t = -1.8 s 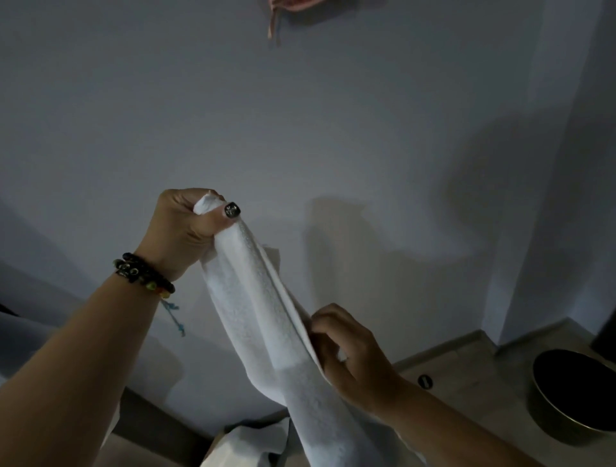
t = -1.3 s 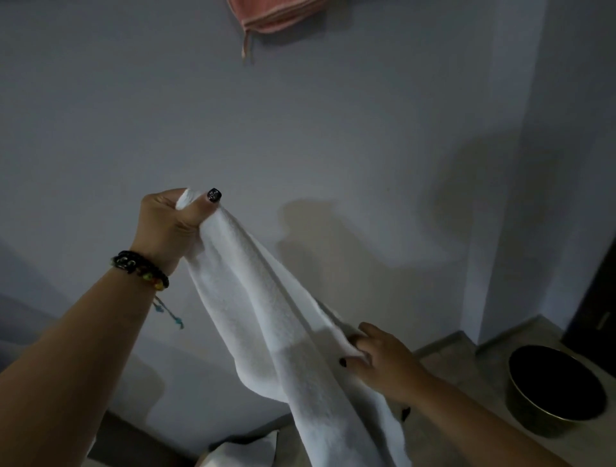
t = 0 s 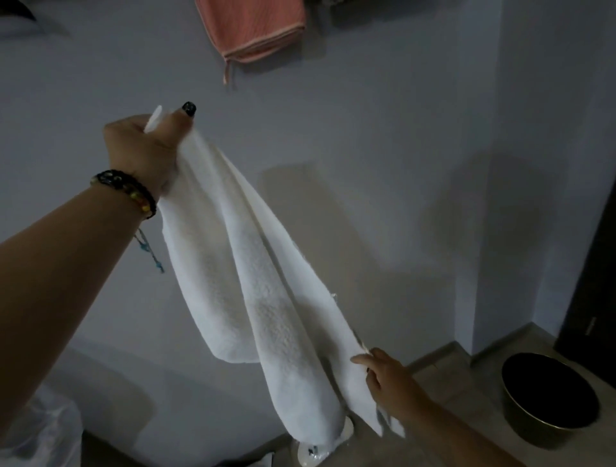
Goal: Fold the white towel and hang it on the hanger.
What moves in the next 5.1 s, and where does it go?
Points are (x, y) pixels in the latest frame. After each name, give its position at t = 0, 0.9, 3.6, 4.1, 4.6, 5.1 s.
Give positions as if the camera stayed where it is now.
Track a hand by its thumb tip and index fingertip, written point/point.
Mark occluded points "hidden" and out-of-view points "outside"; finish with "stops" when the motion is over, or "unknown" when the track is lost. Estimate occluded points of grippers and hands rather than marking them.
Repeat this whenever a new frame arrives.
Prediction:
white towel: (265, 294) (274, 248) hidden (212, 287) (240, 330) (293, 319)
left hand: (192, 100)/(177, 135) (200, 32)/(185, 76) unknown
right hand: (370, 370)/(350, 359) (378, 363)/(374, 339) unknown

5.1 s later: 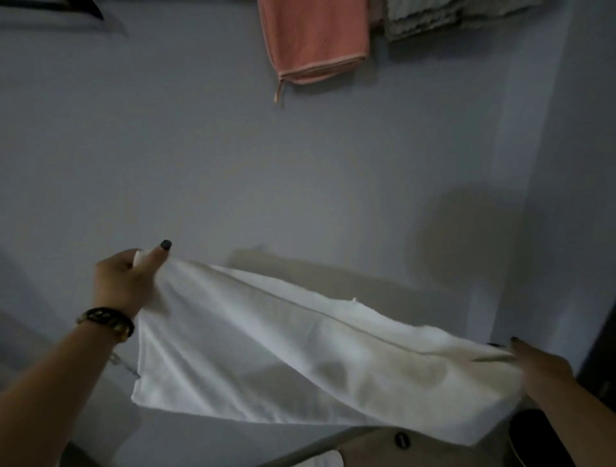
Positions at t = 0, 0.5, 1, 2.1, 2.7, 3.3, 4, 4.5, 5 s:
white towel: (318, 356) (235, 383) (149, 421) (234, 294) (229, 185) (223, 76) (201, 81) (181, 138) (157, 353)
black wooden hanger: outside outside outside outside outside outside outside outside (108, 330)
left hand: (167, 243)/(144, 281) (273, 234)/(242, 237) (128, 317)/(114, 308) (149, 248)/(158, 251) (116, 98)/(131, 120) outside outside (126, 41)/(142, 65) (122, 273)/(139, 277)
right hand: (502, 337)/(525, 360) (292, 322)/(285, 287) (145, 332)/(164, 335) (314, 188)/(318, 194) (322, 102)/(334, 119) outside outside (261, 67)/(252, 50) (272, 343)/(282, 323)

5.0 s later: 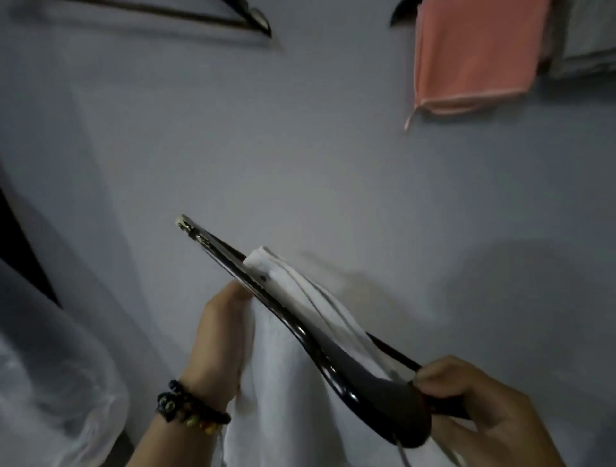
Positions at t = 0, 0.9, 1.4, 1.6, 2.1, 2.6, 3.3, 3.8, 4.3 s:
white towel: (294, 390) outside outside outside outside outside outside outside outside
black wooden hanger: (356, 390) outside outside outside outside outside outside outside outside
left hand: (263, 286)/(285, 296) (341, 409)/(335, 457) (340, 404)/(340, 446) (333, 422)/(343, 447) outside (343, 453)/outside (330, 466)/outside (340, 380)/(340, 386) (444, 345)/(437, 323)
right hand: (429, 416)/(448, 393) outside/(383, 440) outside outside (430, 435)/(440, 450) (420, 417)/(470, 438) (409, 348)/(454, 373) (531, 327)/(560, 359) (447, 389)/(439, 377)

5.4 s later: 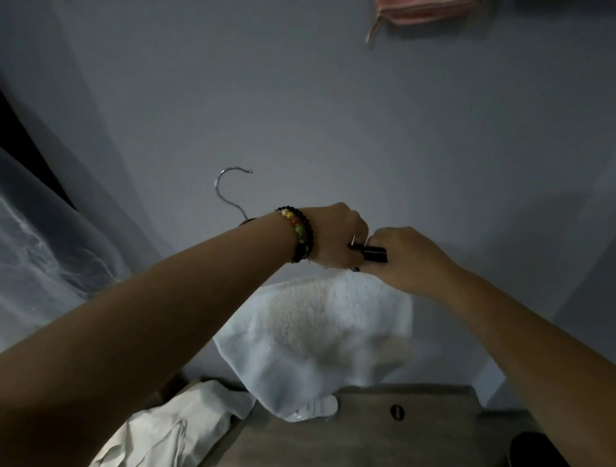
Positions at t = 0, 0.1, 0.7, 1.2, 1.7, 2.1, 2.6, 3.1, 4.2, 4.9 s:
white towel: (318, 337) (321, 340) (309, 268) (315, 241) (233, 275) (288, 216) (356, 32) outside (368, 22) (327, 27)
black wooden hanger: (255, 223) (257, 220) (296, 131) (290, 94) (262, 151) (285, 0) outside outside outside outside
left hand: (364, 248)/(351, 251) (347, 240)/(349, 238) (218, 232)/(222, 249) (306, 113)/(319, 133) (301, 124)/(297, 127) (281, 20)/(279, 45) outside outside (291, 26)/(287, 33) (262, 22)/(272, 33)
right hand: (351, 266)/(371, 264) (352, 257)/(375, 262) (374, 186)/(410, 197) (366, 177)/(382, 190) (350, 157)/(350, 142) (321, 51)/(344, 42) outside outside outside (410, 48)/(417, 56)

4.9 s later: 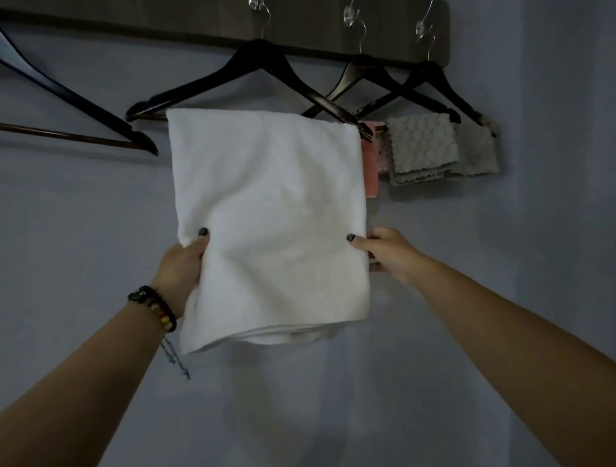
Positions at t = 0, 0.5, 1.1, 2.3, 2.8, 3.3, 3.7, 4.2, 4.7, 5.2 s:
white towel: (274, 226) (292, 217) (300, 218) (301, 222) (301, 219) (297, 225) (303, 215) (335, 205) (347, 223) (336, 223)
left hand: (211, 228)/(219, 234) (278, 202)/(257, 193) (281, 203)/(291, 211) (302, 154)/(299, 134) (300, 153)/(320, 102) (300, 143)/(322, 116) (302, 134)/(311, 106) (318, 86)/(326, 81) (319, 94)/(309, 102) (312, 103)/(302, 105)
right hand: (347, 237)/(351, 239) (332, 244)/(311, 220) (354, 244)/(356, 240) (317, 162)/(312, 173) (318, 153)/(309, 143) (321, 147)/(320, 146) (341, 130)/(333, 118) (374, 110)/(373, 109) (398, 98)/(400, 96) (400, 87)/(399, 87)

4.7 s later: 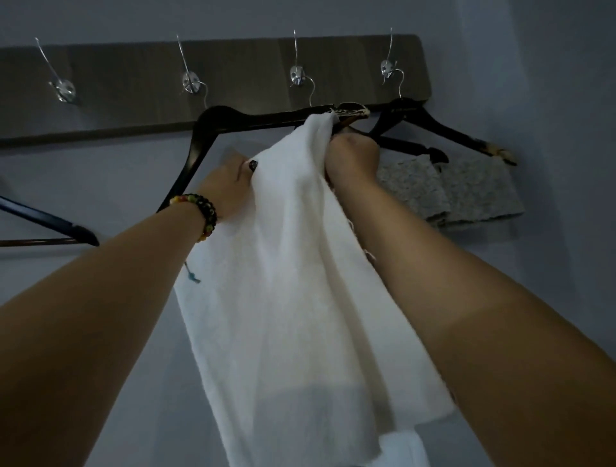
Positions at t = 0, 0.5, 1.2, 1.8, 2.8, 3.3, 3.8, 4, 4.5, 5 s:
white towel: (298, 308) (288, 308) (210, 319) (234, 300) hidden hidden (215, 320) (195, 332) (185, 322) (170, 326)
left hand: (249, 162)/(248, 171) (245, 172)/(243, 175) (181, 220)/(160, 192) (131, 232)/(138, 227) unknown
right hand: (336, 152)/(328, 152) (339, 139)/(330, 140) (305, 204)/(301, 210) (290, 184)/(299, 188) unknown

